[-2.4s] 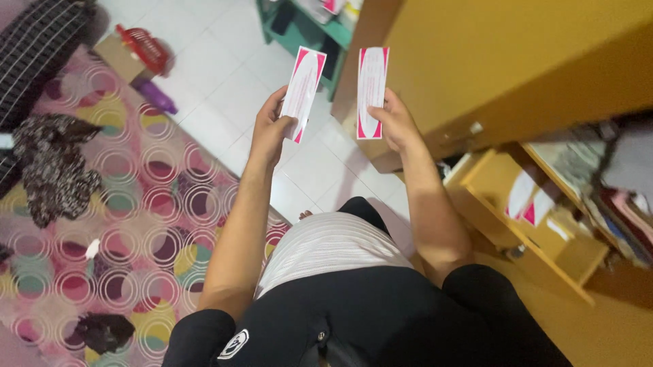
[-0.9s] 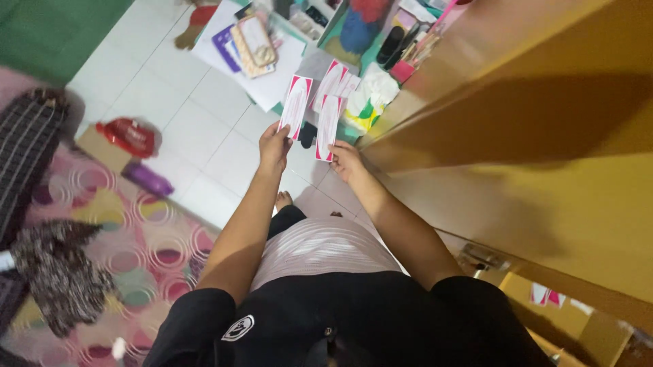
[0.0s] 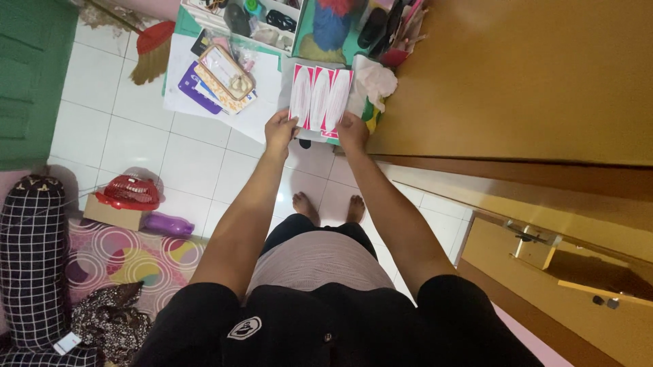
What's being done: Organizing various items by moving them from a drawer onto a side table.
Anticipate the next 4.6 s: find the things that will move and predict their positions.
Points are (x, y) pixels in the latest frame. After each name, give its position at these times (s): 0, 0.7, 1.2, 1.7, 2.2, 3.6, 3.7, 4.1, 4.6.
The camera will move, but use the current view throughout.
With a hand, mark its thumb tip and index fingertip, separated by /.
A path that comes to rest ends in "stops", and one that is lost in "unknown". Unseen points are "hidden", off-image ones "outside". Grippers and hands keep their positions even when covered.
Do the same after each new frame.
pink and white paper card: (301, 97) (313, 95) (246, 149) stops
pink and white paper card: (337, 103) (346, 97) (257, 109) stops
pink and white paper card: outside outside outside outside outside outside outside outside (511, 156)
white paper card with pink corner: outside outside outside outside outside outside outside (567, 191) (497, 133)
left hand: (297, 118)/(296, 112) (300, 118)/(290, 109) (300, 105)/(287, 79) (287, 225)/(267, 145) (242, 256)/(217, 181) (331, 202)/(342, 148) (374, 205)/(392, 156) (490, 176)/(494, 163) (467, 141)/(458, 134)
right hand: (337, 123)/(343, 114) (341, 119)/(346, 103) (339, 96)/(349, 56) (351, 170)/(338, 96) (299, 182)/(277, 116) (393, 186)/(414, 149) (436, 190)/(455, 167) (508, 165)/(511, 154) (477, 137)/(483, 130)

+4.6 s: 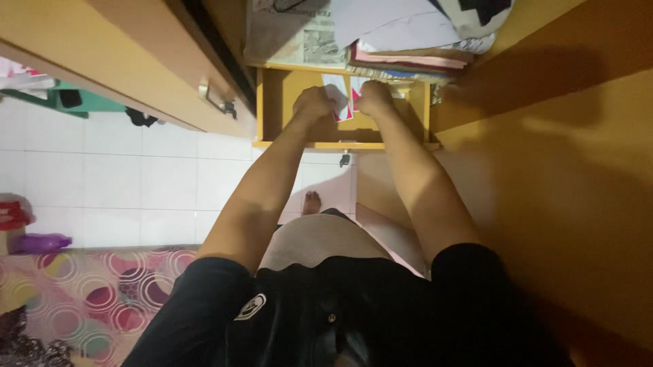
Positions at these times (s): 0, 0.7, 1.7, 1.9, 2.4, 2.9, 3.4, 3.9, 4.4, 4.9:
pink and white paper card: (338, 97) (302, 100) (313, 106) (332, 117) (271, 128) (68, 167) outside outside (56, 134) (81, 97)
white paper card with pink corner: (358, 92) (323, 94) (346, 107) (362, 111) (356, 87) (218, 92) (127, 109) (124, 107) (150, 105) (161, 91)
left hand: (335, 105)/(329, 101) (302, 107)/(291, 99) (298, 113)/(297, 110) (307, 122)/(314, 112) (262, 135)/(264, 132) (131, 166)/(132, 156) (63, 204)/(66, 196) (64, 190)/(72, 181) (107, 157)/(104, 150) (111, 129)/(116, 124)
right hand: (357, 105)/(364, 98) (344, 111)/(351, 96) (366, 120)/(368, 120) (376, 130)/(381, 129) (348, 121)/(345, 109) (230, 130)/(226, 124) (148, 143)/(144, 137) (144, 135)/(144, 135) (164, 132)/(161, 129) (158, 117)/(157, 114)

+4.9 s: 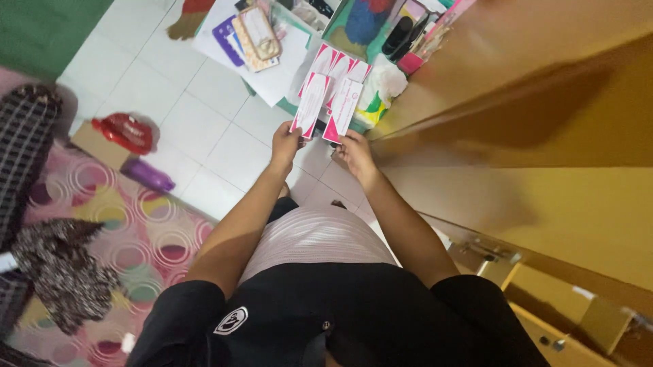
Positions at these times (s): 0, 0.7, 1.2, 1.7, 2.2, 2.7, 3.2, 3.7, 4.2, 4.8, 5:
pink and white paper card: (310, 105) (298, 62) (304, 63) (309, 64) (297, 75) stops
white paper card with pink corner: (343, 110) (330, 82) (334, 76) (336, 81) (331, 87) stops
left hand: (299, 129)/(303, 125) (293, 87)/(293, 86) (294, 89)/(293, 85) (294, 88)/(291, 75) (290, 66)/(287, 48) (310, 56)/(298, 22) (293, 100)/(273, 65) (215, 112)/(192, 79) (203, 134)/(188, 108) (287, 141)/(281, 109) (343, 156)/(347, 131)
right hand: (339, 136)/(338, 132) (323, 91)/(322, 91) (318, 95)/(321, 80) (311, 111)/(313, 85) (311, 85)/(328, 60) (332, 66)/(354, 25) (320, 98)/(333, 50) (289, 90)/(300, 48) (263, 115)/(273, 77) (318, 156)/(339, 116) (372, 181)/(400, 148)

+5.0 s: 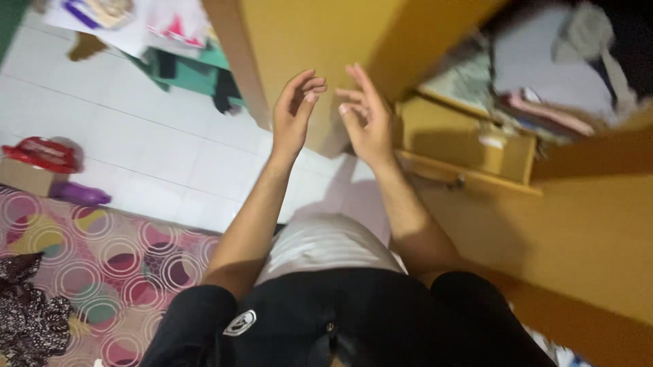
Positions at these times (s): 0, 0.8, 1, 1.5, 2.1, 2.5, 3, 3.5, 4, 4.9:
small yellow box with window lid: hidden hidden hidden hidden (454, 109) (458, 111) (398, 114) (323, 120) (240, 111) (216, 92)
left hand: (312, 96)/(310, 73) (404, 114)/(409, 105) (404, 115)/(409, 106) (399, 121)/(410, 108) (404, 120)/(413, 110) (417, 123)/(416, 98) (390, 112)/(384, 99) (312, 116)/(307, 103) (236, 124)/(204, 110) (216, 100)/(195, 93)
right hand: (345, 109)/(360, 66) (463, 108)/(488, 84) (458, 98)/(481, 87) (461, 93)/(495, 77) (446, 126)/(471, 92) (448, 136)/(465, 95) (391, 141)/(412, 93) (340, 116)/(339, 94) (249, 107)/(247, 92) (228, 93)/(223, 71)

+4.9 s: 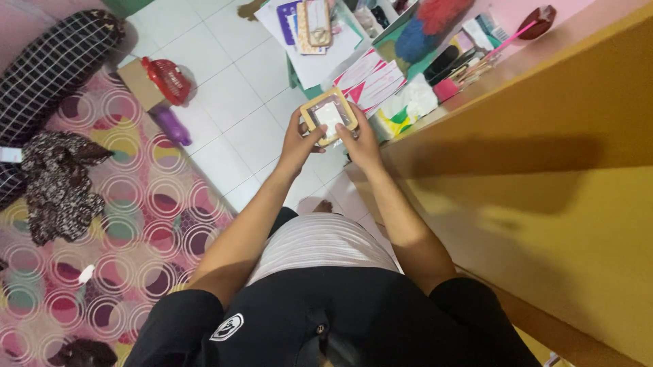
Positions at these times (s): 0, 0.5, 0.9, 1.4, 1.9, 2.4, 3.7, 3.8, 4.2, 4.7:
small yellow box with window lid: (329, 117) (319, 77) (323, 47) (338, 43) (343, 48) (346, 40) (342, 50) stops
left hand: (325, 128)/(310, 106) (318, 87)/(300, 81) (321, 51)/(306, 52) (338, 49)/(325, 55) (342, 53)/(330, 50) (344, 47)/(337, 47) (354, 79)/(354, 56) (352, 93)/(352, 65) (321, 117)/(316, 91) (245, 116)/(240, 97)
right hand: (338, 126)/(346, 103) (363, 113)/(384, 88) (369, 89)/(389, 69) (367, 76)/(386, 66) (366, 77)/(377, 66) (365, 77)/(374, 65) (374, 107)/(401, 75) (373, 114)/(397, 81) (361, 116)/(376, 84) (290, 110)/(299, 80)

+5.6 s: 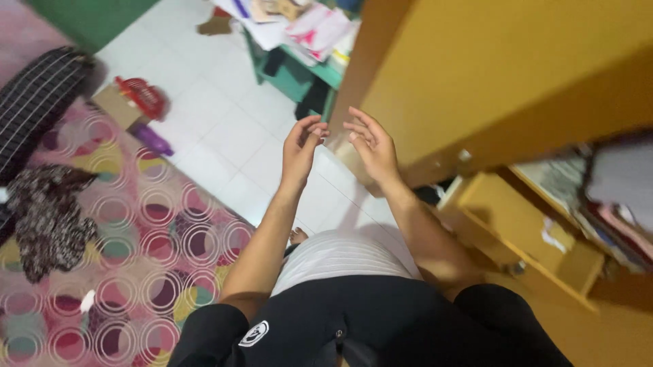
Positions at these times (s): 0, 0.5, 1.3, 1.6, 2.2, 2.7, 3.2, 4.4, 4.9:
yellow envelope: (548, 249) (548, 249) (555, 186) (550, 189) (555, 192) (542, 182) (523, 171) (337, 113) (292, 79)
left hand: (317, 131)/(319, 118) (438, 156)/(446, 147) (478, 168)/(484, 159) (472, 171)/(477, 161) (474, 173)/(481, 165) (476, 172)/(484, 164) (488, 160)/(489, 157) (329, 139)/(334, 139) (287, 113)/(293, 118)
right hand: (352, 137)/(354, 111) (478, 179)/(484, 163) (539, 189)/(547, 169) (534, 192)/(541, 168) (529, 187)/(553, 185) (514, 200)/(524, 189) (492, 218)/(493, 194) (349, 134)/(345, 131) (309, 109)/(307, 109)

